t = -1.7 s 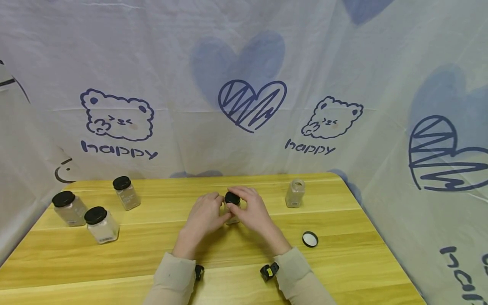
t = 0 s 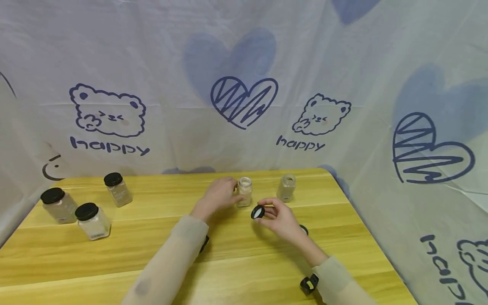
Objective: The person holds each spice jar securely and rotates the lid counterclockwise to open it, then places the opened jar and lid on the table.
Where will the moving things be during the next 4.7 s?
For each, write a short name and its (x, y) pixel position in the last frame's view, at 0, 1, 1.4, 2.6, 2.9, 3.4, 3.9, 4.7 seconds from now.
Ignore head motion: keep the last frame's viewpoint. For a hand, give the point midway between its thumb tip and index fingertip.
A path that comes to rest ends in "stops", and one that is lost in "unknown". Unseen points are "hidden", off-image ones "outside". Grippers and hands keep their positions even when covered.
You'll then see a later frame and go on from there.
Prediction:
glass spice jar with cream powder: (245, 193) (254, 190) stops
black jar lid with white lining: (258, 213) (258, 235) stops
glass spice jar with white powder: (94, 224) (94, 224) (94, 224) (94, 224) (94, 224) (94, 224) (94, 224) (111, 223)
black jar lid with white lining: (86, 211) (86, 211) (86, 211) (86, 211) (86, 211) (86, 211) (86, 211) (104, 210)
left hand: (240, 191) (249, 189) (249, 187) (189, 173) (142, 182) (82, 206) (91, 212) (111, 214)
right hand: (255, 208) (255, 230) (253, 231) (241, 190) (227, 182) (187, 177) (146, 187) (116, 201)

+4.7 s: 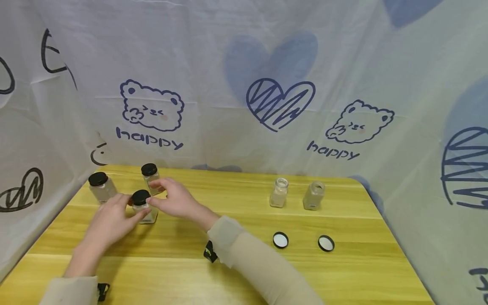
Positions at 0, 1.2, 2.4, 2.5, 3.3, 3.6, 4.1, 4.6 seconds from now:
glass spice jar with white powder: (146, 210) (216, 211) (247, 215) stops
black jar lid with white lining: (140, 197) (215, 197) (248, 201) stops
left hand: (146, 202) (214, 202) (244, 206) stops
right hand: (151, 190) (213, 194) (243, 198) stops

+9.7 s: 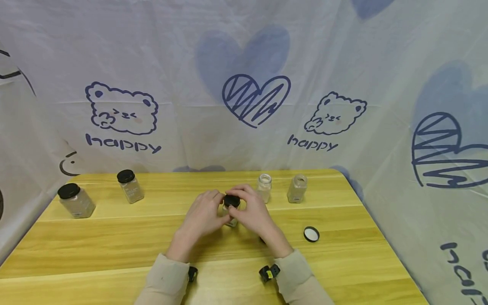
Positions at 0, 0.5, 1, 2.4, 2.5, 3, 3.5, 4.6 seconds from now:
glass spice jar with white powder: (231, 214) (231, 214) (231, 213) (231, 212) (231, 212) (232, 206) (237, 197) (240, 190)
black jar lid with white lining: (231, 201) (232, 200) (231, 200) (232, 195) (235, 191) (251, 194) (251, 209) (240, 233)
left hand: (228, 206) (228, 205) (227, 206) (229, 206) (230, 205) (230, 200) (235, 192) (237, 185)
right hand: (228, 197) (228, 197) (226, 195) (228, 190) (231, 186) (245, 191) (245, 205) (237, 227)

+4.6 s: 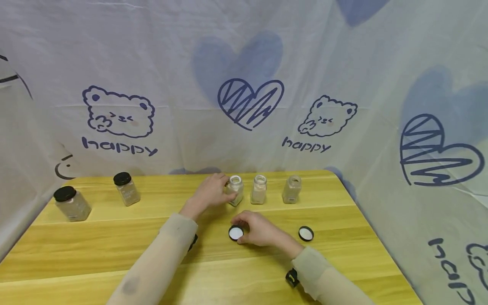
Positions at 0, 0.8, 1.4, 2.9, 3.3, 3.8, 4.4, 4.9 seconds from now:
glass spice jar with brown powder: (128, 191) (128, 191) (128, 191) (128, 191) (128, 191) (138, 195) (165, 200) (198, 207)
black jar lid: (122, 179) (122, 179) (122, 179) (122, 179) (122, 178) (133, 182) (162, 187) (197, 193)
left hand: (233, 187) (230, 182) (208, 180) (127, 180) (128, 184) (138, 189) (162, 194) (194, 200)
right hand: (233, 228) (232, 222) (230, 202) (167, 168) (153, 170) (148, 179) (163, 185) (196, 190)

